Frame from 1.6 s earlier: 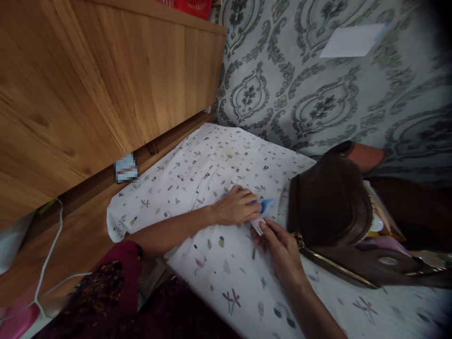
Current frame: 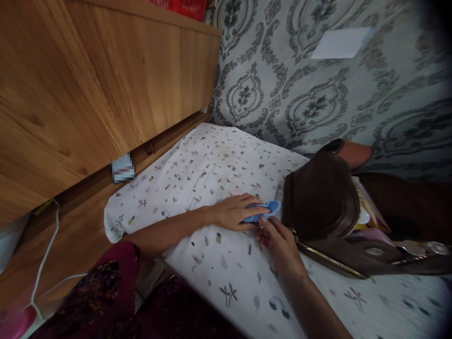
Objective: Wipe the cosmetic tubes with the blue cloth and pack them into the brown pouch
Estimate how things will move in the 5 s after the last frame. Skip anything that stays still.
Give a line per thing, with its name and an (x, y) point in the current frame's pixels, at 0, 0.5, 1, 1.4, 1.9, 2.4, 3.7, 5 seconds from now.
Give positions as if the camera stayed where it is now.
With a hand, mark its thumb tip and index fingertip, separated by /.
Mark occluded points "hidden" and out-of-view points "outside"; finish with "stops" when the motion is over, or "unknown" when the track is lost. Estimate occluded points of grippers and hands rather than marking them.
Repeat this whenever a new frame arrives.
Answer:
pink cosmetic tube with silver cap: (263, 218) (254, 212) (254, 211) (253, 208) (258, 210) (264, 212) hidden (336, 243)
blue cloth: (260, 211) (250, 197) (249, 197) (245, 189) (276, 213) (253, 203) (276, 215) (247, 184)
left hand: (257, 226)/(267, 212) (246, 212)/(251, 199) (247, 213)/(248, 196) (244, 207)/(241, 193) (273, 229)/(272, 215) (259, 205)/(256, 199) (268, 222)/(279, 215) (326, 218)/(293, 214)
right hand: (258, 216)/(258, 220) (256, 218)/(258, 216) (253, 221)/(261, 211) (261, 220)/(264, 212) (268, 222)/(267, 218) (266, 224)/(268, 217) (270, 225)/(272, 223) (396, 303)/(389, 274)

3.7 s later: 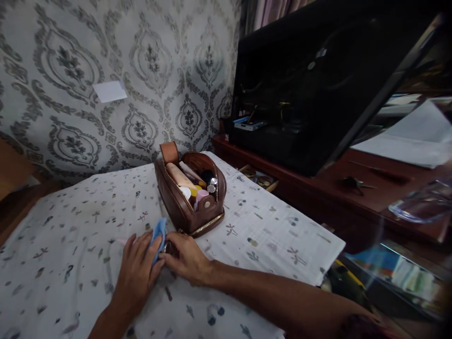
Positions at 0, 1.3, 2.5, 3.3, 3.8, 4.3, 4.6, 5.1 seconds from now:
pink cosmetic tube with silver cap: hidden (172, 243) (219, 184) (201, 170) (184, 165) (181, 168) (188, 172) (188, 169)
blue cloth: (158, 239) (92, 252) stops
left hand: (155, 254)/(158, 238) (152, 233)/(149, 241) (188, 192)/(185, 177) (187, 194)/(185, 187) (187, 194)/(185, 190) (186, 192)/(182, 191) (188, 186)/(180, 188) (186, 185)/(185, 189)
right hand: (157, 255)/(159, 250) (208, 252)/(198, 234) (239, 196)/(240, 200) (209, 177)/(214, 176) (187, 164)/(194, 161) (189, 173)/(192, 167) (194, 179)/(197, 177) (194, 178)/(190, 176)

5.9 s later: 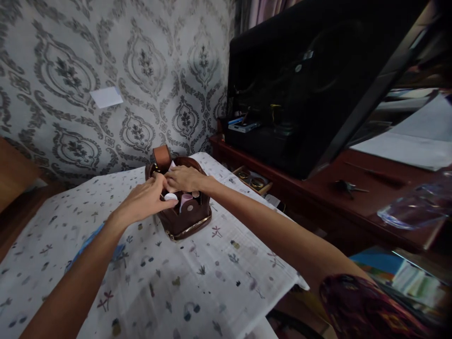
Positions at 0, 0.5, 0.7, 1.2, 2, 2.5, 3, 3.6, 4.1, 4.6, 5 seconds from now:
left hand: (174, 198)/(165, 190) (175, 195)/(166, 194) (176, 195)/(167, 194) (176, 198)/(159, 172) (159, 173)/(153, 166) (152, 162)/(153, 162) (161, 151)/(157, 154) (162, 154)/(158, 148) (167, 158)/(165, 148) (165, 166)/(174, 157) (167, 176)/(163, 168)
right hand: (167, 180)/(165, 183) (175, 174)/(178, 163) (164, 170)/(167, 162) (186, 173)/(190, 161) (171, 181)/(178, 168) (160, 186)/(167, 172) (160, 187)/(166, 179) (160, 188)/(168, 180) (160, 188)/(170, 173) unknown

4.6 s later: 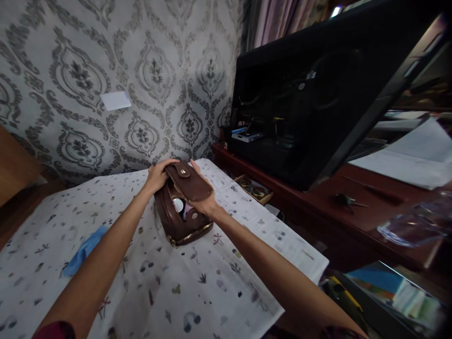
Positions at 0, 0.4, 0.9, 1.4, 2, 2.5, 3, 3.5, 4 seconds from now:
beige cosmetic tube with white cap: (177, 202) (177, 202) hidden hidden (167, 188) (164, 183) (175, 200) (174, 185) (174, 191)
left hand: (170, 170)/(179, 162) (173, 180)/(169, 172) (177, 208)/(178, 202) (175, 208)/(177, 202) (171, 192)/(165, 188) (163, 190)/(159, 181) (177, 208)/(171, 210) (182, 201)/(180, 202) (178, 192)/(174, 188)

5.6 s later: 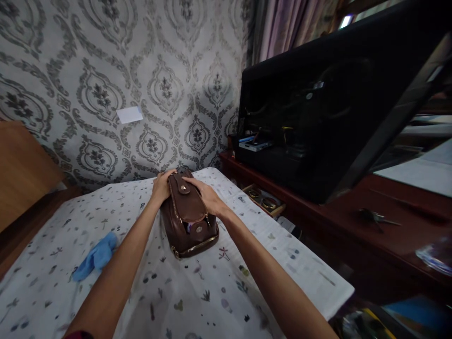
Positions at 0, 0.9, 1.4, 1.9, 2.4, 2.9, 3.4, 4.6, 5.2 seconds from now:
right hand: (185, 194)/(179, 179) (192, 205)/(183, 184) (190, 208)/(184, 183) (201, 200)/(194, 183) (206, 198)/(200, 188) (198, 196)/(197, 185) (196, 196)/(193, 192) (196, 199)/(193, 201) (195, 197)/(192, 189)

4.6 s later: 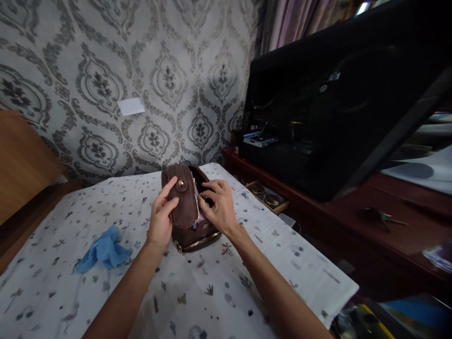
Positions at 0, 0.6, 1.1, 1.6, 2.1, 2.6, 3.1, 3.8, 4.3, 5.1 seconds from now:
left hand: (179, 195)/(175, 177) (190, 202)/(190, 183) (183, 190)/(174, 176) (182, 186)/(173, 173) (167, 170)/(163, 167) (172, 166)/(167, 172) (173, 160)/(170, 160) unknown
right hand: (201, 194)/(198, 196) (200, 192)/(197, 184) (191, 204)/(195, 187) (187, 210)/(192, 190) (180, 217)/(191, 190) (181, 218)/(191, 190) (180, 217)/(191, 190) (178, 218)/(191, 190) (177, 219)/(191, 191) (180, 215)/(191, 190)

